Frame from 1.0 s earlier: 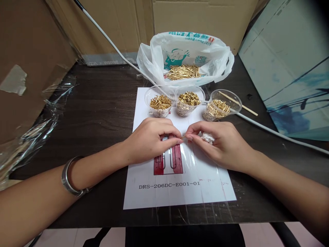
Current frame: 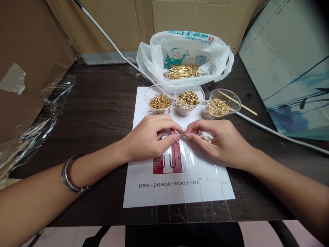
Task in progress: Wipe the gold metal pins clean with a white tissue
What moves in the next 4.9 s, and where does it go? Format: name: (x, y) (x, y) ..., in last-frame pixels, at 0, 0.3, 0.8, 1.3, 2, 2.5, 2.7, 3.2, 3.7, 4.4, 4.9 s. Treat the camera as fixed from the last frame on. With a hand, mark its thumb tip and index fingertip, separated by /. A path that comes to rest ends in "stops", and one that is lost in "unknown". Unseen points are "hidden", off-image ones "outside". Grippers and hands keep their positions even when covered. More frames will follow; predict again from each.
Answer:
crumpled white tissue: (206, 137) (207, 136) (208, 137) (200, 135) (193, 138) stops
left hand: (178, 136)/(183, 135) (183, 141)/(186, 138) (184, 139)/(187, 140) (184, 139)/(187, 142) stops
right hand: (189, 137)/(188, 138) (191, 138)/(189, 139) (191, 139)/(190, 138) (196, 139)/(191, 135) (189, 144)/(190, 141) (188, 142)/(194, 146) (188, 142)/(194, 146) (190, 143)/(194, 147) (192, 141)/(196, 143) stops

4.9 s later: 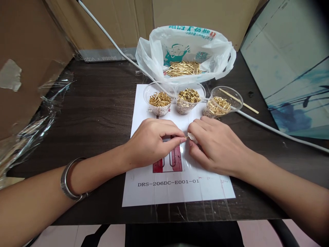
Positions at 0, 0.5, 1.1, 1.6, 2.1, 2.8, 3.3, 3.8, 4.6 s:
right hand: (191, 141)/(196, 141) (190, 141)/(191, 142) (186, 136)/(192, 143) (187, 136)/(189, 142) (187, 137)/(189, 141) (187, 137)/(188, 141) (187, 136)/(189, 142) (187, 137)/(190, 143) (185, 138)/(188, 140)

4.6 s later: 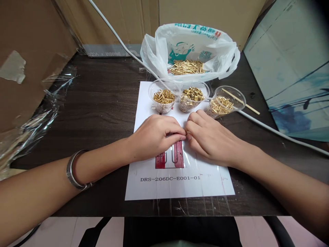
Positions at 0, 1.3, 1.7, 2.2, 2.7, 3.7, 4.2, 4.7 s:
crumpled white tissue: hidden (195, 128) (199, 125) (197, 126) (217, 132) (220, 131) (221, 133) (273, 105)
gold metal pin: hidden (187, 132) (189, 128) (188, 128) (188, 127) (189, 124) (189, 125) (210, 95)
left hand: (184, 136)/(187, 139) (180, 127)/(181, 130) (184, 131)/(184, 134) (183, 130)/(183, 133) (183, 131)/(181, 132) (177, 134)/(177, 131) (178, 136)/(177, 132) (178, 135)/(176, 134)
right hand: (187, 135)/(190, 138) (193, 129)/(197, 137) (196, 127)/(197, 135) (196, 126)/(195, 133) (196, 131)/(192, 130) (198, 129)/(196, 128) (200, 129)/(197, 130) (221, 101)/(218, 99)

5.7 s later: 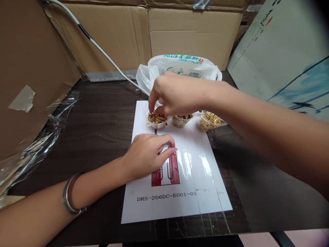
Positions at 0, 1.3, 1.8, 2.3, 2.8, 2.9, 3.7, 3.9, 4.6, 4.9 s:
crumpled white tissue: hidden (204, 146) (202, 140) (200, 141) (194, 147) (204, 145) (198, 112) (197, 105) (214, 142) (216, 144)
left hand: (174, 150)/(172, 149) (173, 150)/(171, 150) (173, 145)/(173, 148) (175, 144)/(175, 143) (174, 143)/(173, 145) (174, 144)/(173, 145) (187, 145)/(188, 144) (183, 147)/(184, 144) (184, 145)/(186, 138) (185, 148)/(186, 139)
right hand: (161, 111)/(154, 114) (182, 143)/(180, 145) (183, 138)/(181, 139) (182, 138)/(180, 140) (178, 150)/(178, 145) (186, 143)/(183, 139) (181, 111)/(178, 111) (183, 112)/(183, 112) (190, 143)/(188, 143) (191, 144)/(189, 145)

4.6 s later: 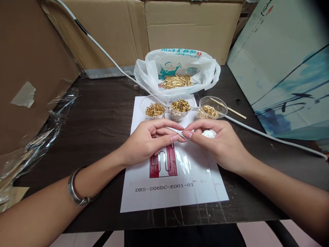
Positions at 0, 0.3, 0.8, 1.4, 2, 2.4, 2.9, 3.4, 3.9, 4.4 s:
crumpled white tissue: (209, 134) (210, 135) (223, 132) (228, 96) (216, 102) (215, 103) (247, 105) (207, 130) (206, 129) (206, 127)
left hand: (180, 138)/(182, 131) (181, 140)/(182, 132) (183, 146)/(180, 140) (185, 148)/(184, 146) (185, 148)/(183, 146) (185, 149)/(183, 147) (183, 144)/(184, 141) (184, 146)/(186, 125) (185, 146)/(186, 127) (183, 143)/(185, 126)
right hand: (185, 135)/(184, 135) (187, 136)/(185, 137) (196, 132)/(196, 132) (211, 104)/(213, 105) (212, 110)/(208, 112) (210, 110)/(205, 112) (210, 118)/(208, 119) (192, 141)/(190, 149) (189, 141)/(187, 148) (189, 141)/(185, 147)

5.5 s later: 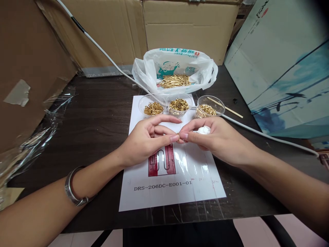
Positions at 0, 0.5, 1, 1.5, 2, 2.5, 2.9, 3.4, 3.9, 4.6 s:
crumpled white tissue: (204, 130) (204, 132) (207, 132) (236, 99) (194, 133) (193, 136) (197, 137) (199, 138) (196, 149) (200, 146)
left hand: (180, 137)/(181, 122) (180, 139)/(183, 130) (181, 144)/(184, 131) (180, 142)/(178, 142) (174, 141)/(176, 143) (170, 138)/(166, 142) (170, 139)/(168, 142) (172, 139)/(172, 142) (170, 137)/(169, 140) (170, 137)/(169, 139)
right hand: (182, 136)/(181, 141) (184, 139)/(183, 146) (188, 142)/(186, 146) (213, 104)/(215, 106) (177, 132)/(184, 140) (177, 141)/(182, 139) (178, 141)/(175, 141) (180, 141)/(178, 143) (182, 151)/(176, 151) (185, 147)/(180, 144)

